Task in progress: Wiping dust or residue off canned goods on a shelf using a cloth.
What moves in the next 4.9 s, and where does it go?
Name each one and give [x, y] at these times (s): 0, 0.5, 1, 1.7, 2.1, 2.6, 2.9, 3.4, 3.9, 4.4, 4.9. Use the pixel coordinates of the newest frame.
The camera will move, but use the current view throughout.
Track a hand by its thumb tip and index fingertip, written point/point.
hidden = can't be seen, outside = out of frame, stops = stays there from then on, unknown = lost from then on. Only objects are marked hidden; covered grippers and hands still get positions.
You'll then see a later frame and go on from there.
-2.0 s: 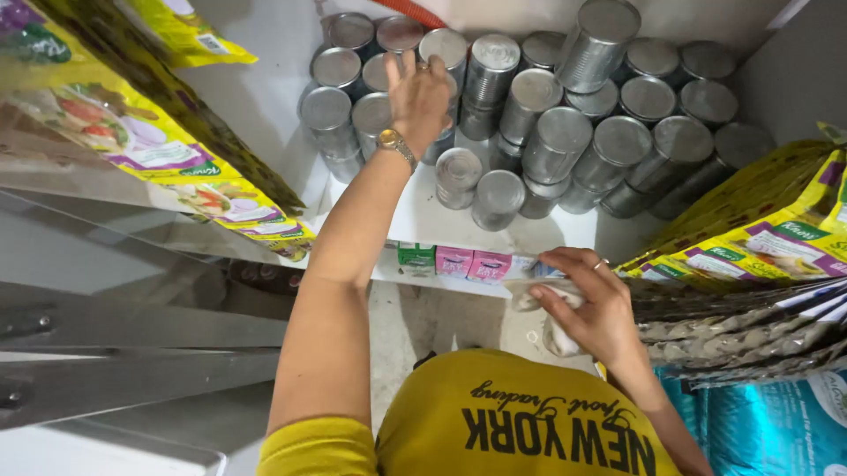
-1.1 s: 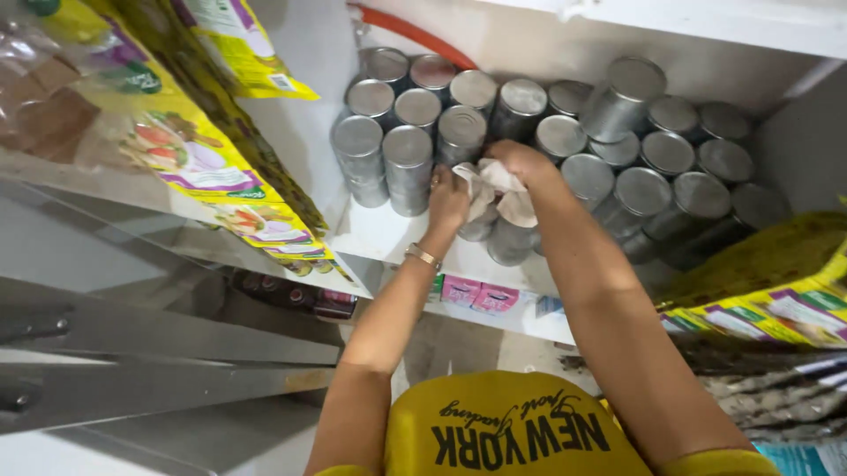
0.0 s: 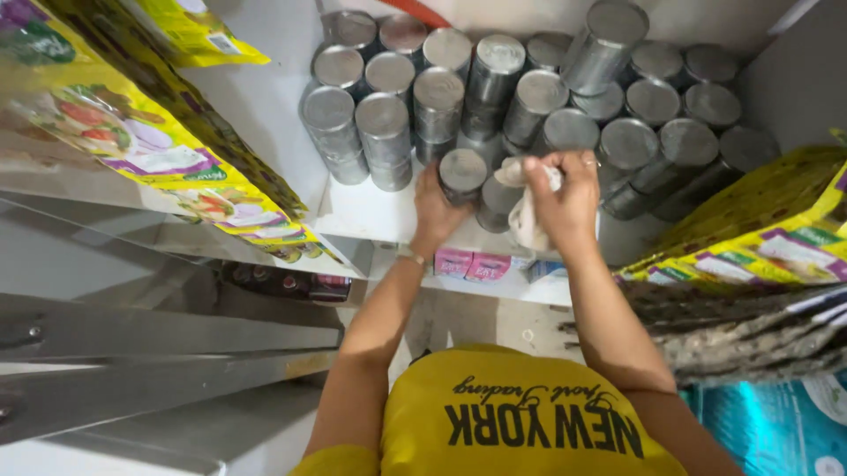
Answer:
off-white cloth: [528, 209] [479, 246] [471, 217] [498, 217] [515, 214] [510, 244] [517, 277] [506, 269] [498, 292] [523, 299] [549, 291]
silver tin can: [462, 176] [446, 229] [454, 250] [468, 253] [459, 243] [481, 246] [481, 259] [461, 230] [435, 197] [433, 172] [439, 181]
left hand: [472, 202]/[432, 158] [469, 251]/[430, 195] [475, 264]/[452, 208] [478, 265]/[459, 209] [476, 266]/[450, 211] [484, 250]/[479, 231] [485, 255]/[483, 236] [484, 245]/[451, 208] [457, 210]/[411, 183] [447, 196]/[410, 175] [520, 225]/[476, 172]
right hand: [529, 162]/[547, 165] [464, 210]/[464, 189] [473, 245]/[463, 234] [493, 238]/[483, 224] [510, 228]/[502, 213] [520, 224]/[514, 201] [510, 237]/[497, 220] [500, 234]/[480, 223] [500, 256]/[492, 256] [531, 269]/[525, 271] [566, 276]/[551, 274]

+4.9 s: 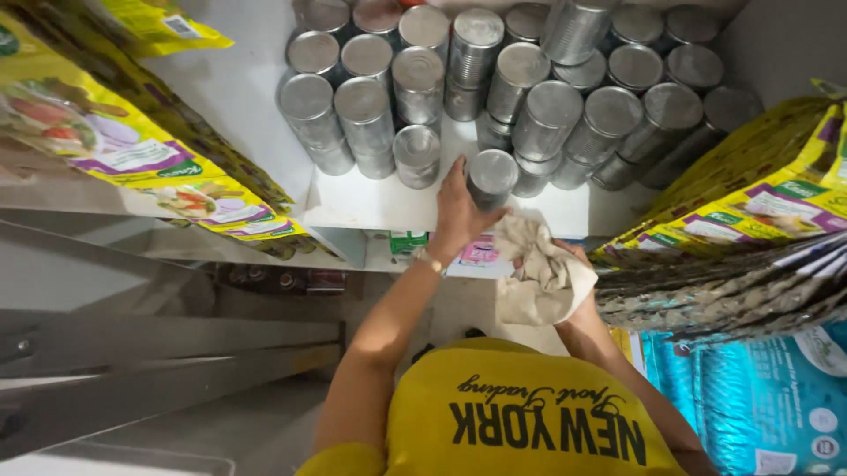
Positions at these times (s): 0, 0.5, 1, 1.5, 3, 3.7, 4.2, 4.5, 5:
off-white cloth: [540, 271] [515, 234] [499, 218] [506, 267] [486, 274] [499, 263] [476, 228] [449, 202] [446, 199]
silver tin can: [417, 155] [417, 155] [417, 155] [417, 155] [417, 155] [417, 155] [417, 155] [416, 173] [415, 175]
silver tin can: [491, 178] [490, 221] [485, 241] [486, 233] [470, 209] [412, 133] [420, 122] [413, 129] [409, 130]
left hand: [508, 207]/[461, 155] [498, 236]/[484, 187] [494, 255]/[477, 197] [485, 254]/[474, 196] [476, 216]/[454, 193] [440, 148]/[377, 118] [437, 154]/[380, 132] [409, 165]/[389, 152] [410, 172]/[381, 152]
right hand: [555, 255]/[541, 254] [506, 210]/[509, 191] [498, 222]/[493, 212] [495, 243]/[488, 234] [506, 227]/[487, 223] [505, 221]/[498, 222] [477, 197]/[473, 184] [444, 157]/[444, 136] [441, 155]/[445, 140]

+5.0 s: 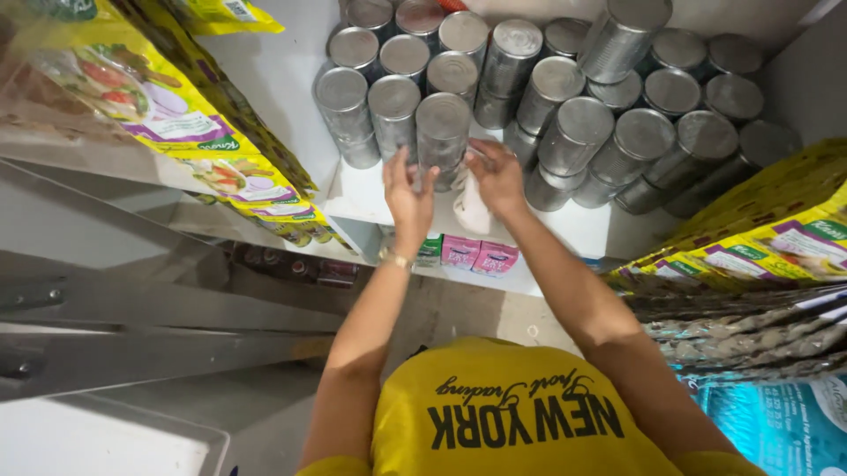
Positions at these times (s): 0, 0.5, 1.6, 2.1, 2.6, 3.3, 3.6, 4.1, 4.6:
off-white cloth: [470, 201] [493, 247] [643, 456] [712, 466] [677, 420] [532, 320] [554, 294] [582, 309] [588, 318]
silver tin can: [442, 130] [460, 135] stops
silver tin can: [511, 56] [511, 56] [511, 56] [511, 56] [511, 56] [511, 56] [511, 56] [522, 58] [565, 36]
left hand: [437, 171]/[410, 149] [486, 249]/[483, 234] [491, 319]/[499, 277] [479, 297]/[480, 256] [490, 296]/[490, 254] [531, 299]/[524, 290] [532, 108]/[534, 73] [521, 85]/[510, 27] [584, 89]/outside
right hand: [469, 157]/[474, 143] [521, 247]/[527, 224] [670, 455]/[669, 447] [755, 472]/[753, 474] [700, 424]/[693, 420] [553, 316]/[553, 302] [565, 288]/[581, 258] [593, 311]/[603, 285] [635, 323]/[606, 283]

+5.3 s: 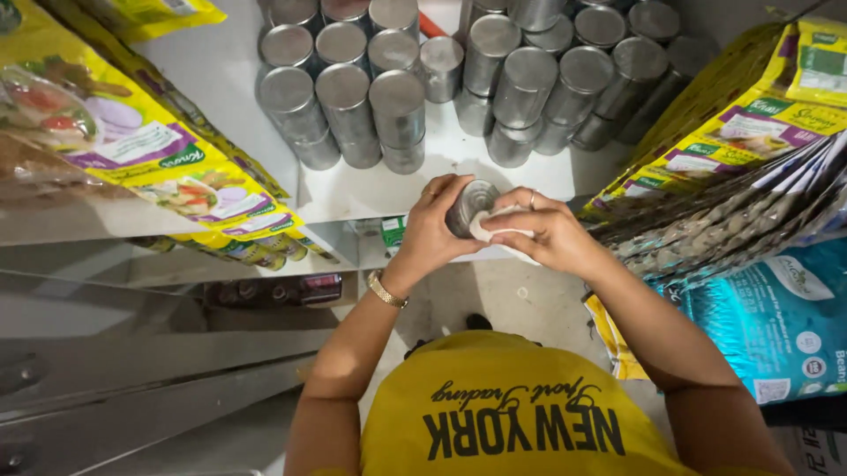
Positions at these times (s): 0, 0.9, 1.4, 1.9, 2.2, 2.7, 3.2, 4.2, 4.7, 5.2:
off-white cloth: [498, 229] [503, 224] [505, 196] [498, 205] [507, 198] [488, 204] [479, 221] [501, 237] [511, 228] [510, 225]
silver tin can: [472, 210] [475, 212] [480, 214] [479, 219] [480, 215] [483, 222] [474, 228] [468, 218] [464, 220] [481, 216]
left hand: [486, 239]/[471, 177] [485, 240]/[473, 179] [488, 247]/[474, 184] [487, 249]/[474, 184] [487, 249]/[474, 183] [496, 251]/[477, 189] [493, 254]/[470, 195] [493, 247]/[457, 190] [485, 246]/[451, 195] [481, 226]/[460, 196]
right hand: [498, 244]/[486, 224] [493, 229]/[490, 208] [502, 190]/[502, 181] [495, 206]/[489, 189] [500, 197]/[499, 182] [491, 205]/[485, 194] [487, 228]/[478, 216] [498, 247]/[486, 233] [507, 220]/[499, 209] [522, 193]/[509, 171]

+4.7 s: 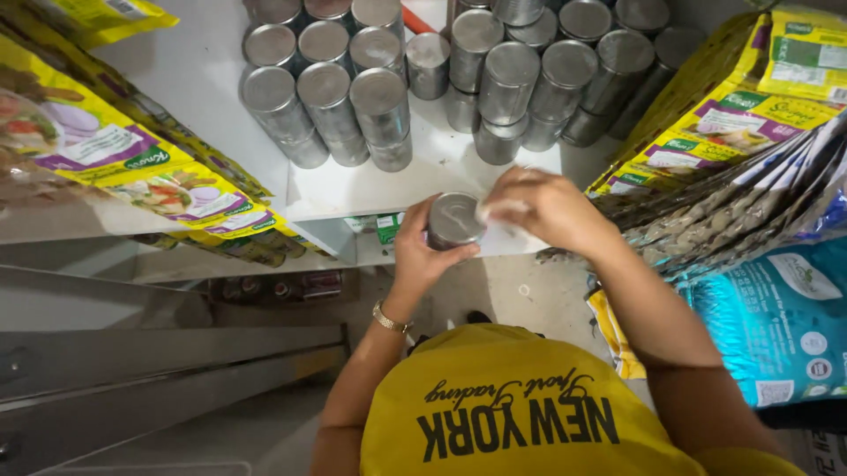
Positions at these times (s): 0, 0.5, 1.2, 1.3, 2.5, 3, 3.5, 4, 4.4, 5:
off-white cloth: [500, 230] [502, 227] [505, 269] [500, 276] [534, 261] [527, 259] [519, 258] [506, 241] [507, 248] [492, 243]
silver tin can: [454, 222] [473, 218] [463, 197] [476, 196] [335, 178] [337, 137] stops
left hand: [476, 248]/[441, 198] [472, 228]/[453, 198] [483, 220]/[448, 185] [498, 223]/[456, 177] [368, 185]/[293, 179] [442, 79]/[448, 29] [441, 13]/outside [449, 15]/outside [428, 39]/[439, 3] [462, 20]/outside
right hand: [496, 222]/[488, 211] [513, 195]/[502, 173] [502, 223]/[485, 224] [500, 221]/[482, 224] [532, 227]/[508, 221] [525, 234]/[506, 226] [530, 234]/[520, 226] [510, 221]/[500, 223] [511, 229]/[501, 230] [497, 224]/[487, 224]

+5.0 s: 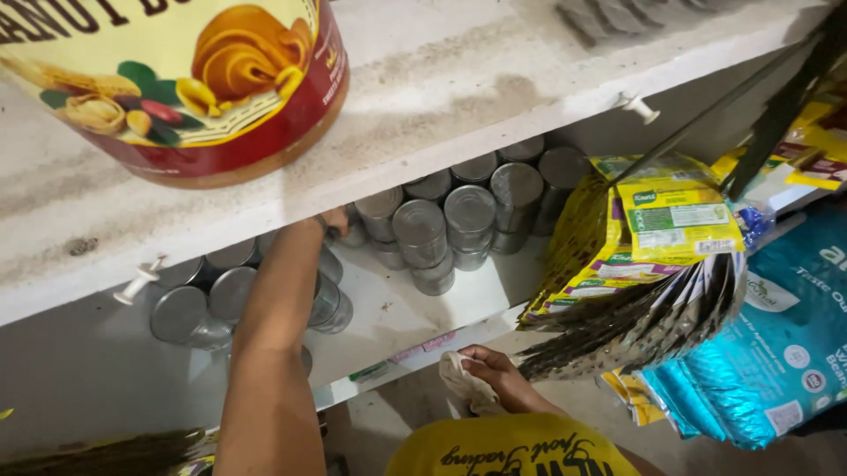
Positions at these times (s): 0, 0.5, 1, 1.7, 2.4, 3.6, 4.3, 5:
off-white cloth: [467, 382] [476, 375] [490, 375] [476, 371] [448, 349] [465, 361] [455, 330] [456, 322]
silver tin can: [351, 231] [351, 231] [351, 231] [351, 231] [351, 231] [351, 231] [365, 251] [363, 255]
left hand: [374, 187]/[382, 150] [364, 213]/[368, 182] [356, 232]/[358, 201] [377, 220]/[374, 217] [375, 228]/[369, 226] [361, 226]/[349, 215] [375, 223]/[369, 219] [399, 254]/[366, 221]
right hand: [466, 361]/[456, 362] [474, 358]/[465, 353] [489, 354]/[479, 351] [469, 351]/[461, 350] [422, 323]/[420, 314] [450, 326]/[446, 326] [444, 294]/[437, 283] [451, 287]/[438, 287]

